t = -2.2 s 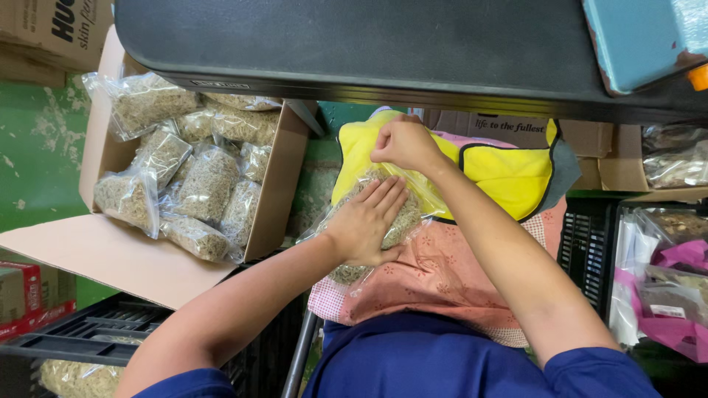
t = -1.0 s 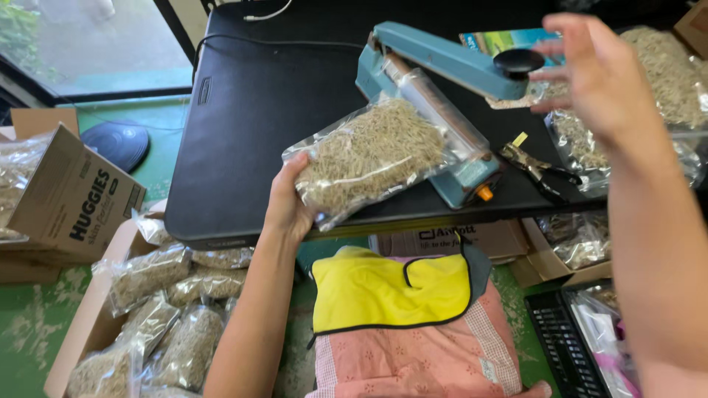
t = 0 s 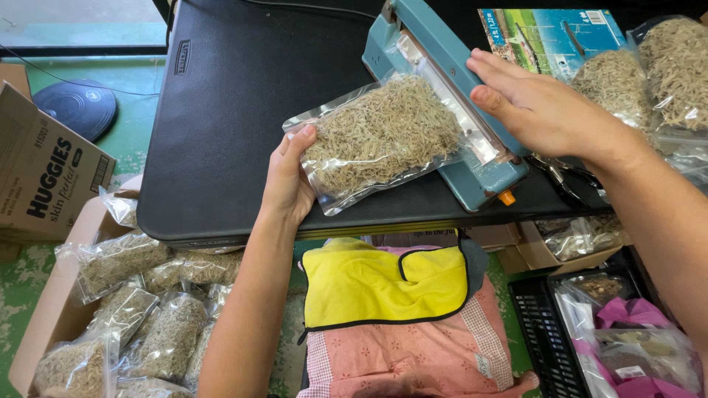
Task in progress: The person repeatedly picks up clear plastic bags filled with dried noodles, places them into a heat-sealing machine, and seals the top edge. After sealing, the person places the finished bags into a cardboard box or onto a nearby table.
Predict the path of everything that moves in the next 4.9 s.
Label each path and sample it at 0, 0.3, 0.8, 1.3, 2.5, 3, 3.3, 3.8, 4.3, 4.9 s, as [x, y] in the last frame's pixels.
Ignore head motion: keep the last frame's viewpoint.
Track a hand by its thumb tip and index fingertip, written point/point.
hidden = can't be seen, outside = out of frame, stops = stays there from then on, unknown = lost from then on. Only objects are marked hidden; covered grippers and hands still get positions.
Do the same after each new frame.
clear bag of dried noodles: [379, 138] [382, 139] [383, 140] [374, 138] [358, 150] [516, 219] [643, 107] [532, 82] stops
teal heat sealer: [445, 102] [446, 104] [450, 104] [444, 98] [445, 96] [430, 86] stops
left hand: [308, 128]/[318, 119] [310, 130]/[320, 120] [312, 128]/[324, 121] [308, 128]/[320, 119] [294, 151]/[309, 139] [462, 191]/[473, 175] [526, 196]/[511, 160] [490, 190]/[491, 159] [316, 221]/[323, 204] [129, 345]/[146, 335]
right hand: [478, 98]/[476, 58] [474, 106]/[476, 62] [489, 112]/[482, 71] [511, 114]/[505, 130] [524, 61]/[526, 55] [623, 226]/[596, 195] outside [618, 145]/[601, 140] [340, 255]/[343, 260] [223, 319]/[214, 313]

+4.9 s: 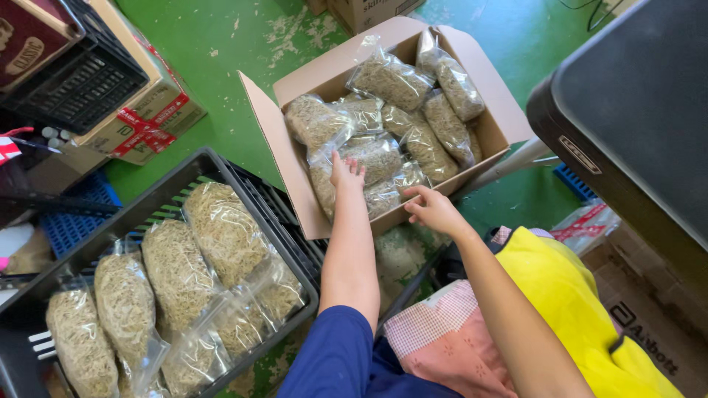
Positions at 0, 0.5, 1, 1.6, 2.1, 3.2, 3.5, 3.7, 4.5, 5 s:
clear bag of dried noodles: [317, 123] [352, 132] [432, 148] outside outside stops
clear bag of dried noodles: [324, 186] [324, 186] [322, 177] [398, 99] outside hidden hidden [706, 104] stops
clear bag of dried noodles: [375, 160] [375, 160] [375, 160] [375, 160] [375, 160] [363, 169] [367, 168] [369, 164] outside outside
clear bag of dried noodles: [388, 195] [388, 195] [388, 195] [388, 195] [388, 195] [388, 195] [388, 195] [388, 195] [456, 222] [553, 247]
left hand: [332, 150]/[340, 154] [359, 146]/[362, 144] [361, 197]/[333, 174] [384, 131]/[356, 92] [679, 60]/[685, 14] [350, 183]/[338, 196] [351, 190]/[344, 201] [351, 179]/[353, 185] [446, 181]/[427, 203] [597, 235]/[609, 178]
right hand: [409, 207]/[405, 195] [411, 179]/[433, 138] [463, 150]/[466, 136] outside outside [417, 206]/[414, 199] [425, 206]/[421, 199] [427, 205]/[423, 197] outside [642, 205]/outside

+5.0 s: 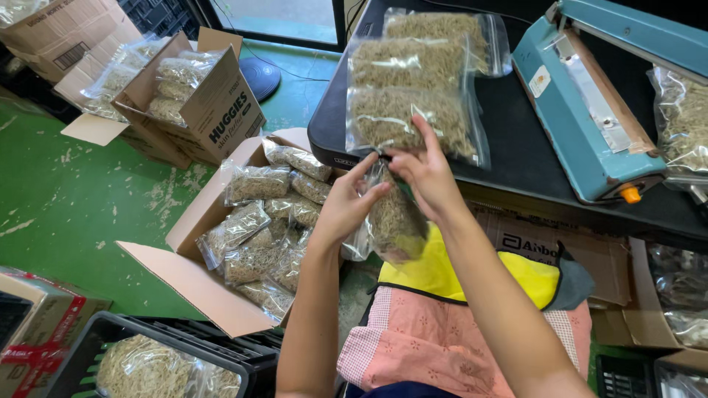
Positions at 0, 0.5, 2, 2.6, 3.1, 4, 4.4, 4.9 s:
clear bag of dried noodles: [392, 216] [418, 235] [469, 223] [469, 241] [455, 198] [438, 263] [439, 265] [440, 257]
yellow and grey cloth: [487, 274] [487, 274] [468, 262] [515, 252] [435, 256] [457, 259] [460, 262] [462, 267]
left hand: [390, 191]/[377, 156] [410, 213]/[418, 195] [468, 189]/[458, 192] [464, 205]/[455, 208] [447, 189]/[440, 194] [443, 231]/[446, 220] [445, 234]/[447, 224] [434, 231]/[434, 221]
right hand: [396, 159]/[414, 116] [438, 206]/[438, 200] [568, 248]/[555, 237] [575, 265]/[591, 262] [443, 238]/[450, 217] [465, 234]/[466, 205] [456, 235]/[451, 203] [480, 243]/[458, 208]

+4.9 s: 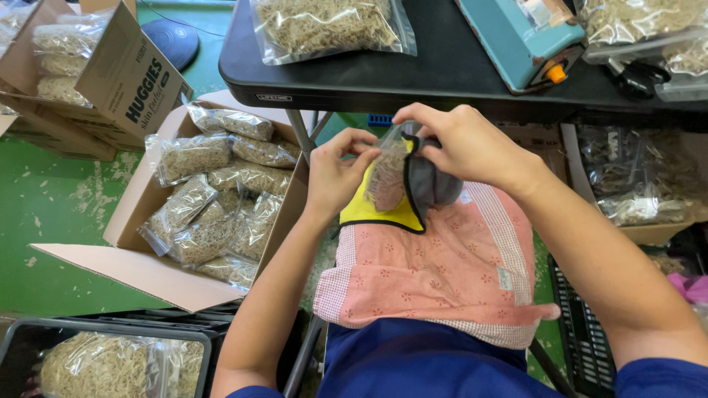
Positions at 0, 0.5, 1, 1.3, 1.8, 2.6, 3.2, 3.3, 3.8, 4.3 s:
clear bag of dried noodles: [387, 175] [383, 171] [410, 163] [420, 144] [381, 199] [379, 200] [387, 184] [387, 183] [402, 183] [425, 164]
yellow and grey cloth: [415, 188] [414, 188] [390, 220] [392, 203] [413, 192] [411, 190] [427, 200] [427, 200] [442, 190] [441, 191]
left hand: [378, 152]/[376, 142] [361, 125]/[359, 126] [433, 123]/[430, 124] [424, 107]/[427, 105] [386, 166]/[389, 154] [381, 159]/[380, 155] [352, 162]/[352, 159] [350, 162]/[351, 159] [365, 163]/[365, 159] [397, 197]/[402, 189]
right hand: [421, 150]/[394, 118] [424, 158]/[396, 122] [398, 227]/[379, 205] [388, 193]/[375, 179] [397, 157]/[395, 127] [385, 152]/[379, 125] [452, 167]/[416, 151] [450, 170]/[416, 154] [480, 167]/[453, 132] [452, 163]/[425, 180]

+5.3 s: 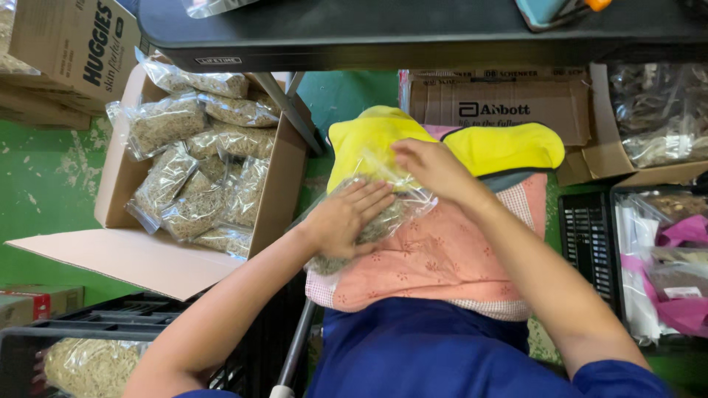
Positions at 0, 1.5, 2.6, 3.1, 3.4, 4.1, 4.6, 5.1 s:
teal heat sealer: [555, 11] [555, 11] [555, 11] [555, 11] [555, 11] [555, 11] outside outside
clear bag of dried noodles: [365, 216] [358, 206] [363, 206] [360, 206] [359, 210] [430, 71] outside outside
left hand: [380, 244]/[392, 190] [384, 233]/[389, 179] [386, 233]/[391, 177] [387, 234]/[390, 178] [388, 236]/[390, 180] [329, 78]/[347, 37] outside outside
right hand: [399, 160]/[396, 149] [422, 195]/[417, 184] [398, 172]/[401, 170] [372, 155]/[376, 151] [366, 150]/[372, 148] outside outside outside

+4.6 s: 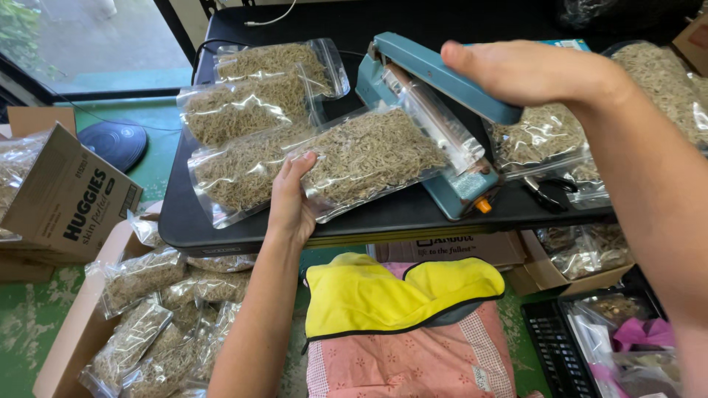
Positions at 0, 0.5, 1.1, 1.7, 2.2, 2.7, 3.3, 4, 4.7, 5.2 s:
clear bag of dried noodles: [243, 171] [243, 171] [243, 171] [243, 171] [243, 171] [243, 171] [243, 171] [243, 171] [278, 214] [332, 331]
clear bag of dried noodles: [376, 158] [367, 159] [373, 157] [372, 159] [371, 162] [367, 159] [412, 205] [555, 99] stops
left hand: [309, 155]/[312, 145] [308, 158]/[311, 151] [309, 157]/[313, 151] [308, 158]/[311, 150] [305, 159]/[311, 152] [303, 159]/[309, 150] [333, 199]/[352, 172] [428, 214]/[426, 187] [306, 251]/[287, 217] [313, 284]/[320, 281]
right hand: [456, 58]/[458, 74] [450, 121]/[449, 91] [451, 123]/[451, 92] [474, 132]/[472, 131] [471, 126]/[478, 143] [471, 123]/[476, 140] [533, 180]/[516, 156] [603, 154]/[572, 158] [339, 192]/[340, 195] [343, 274]/[347, 276]

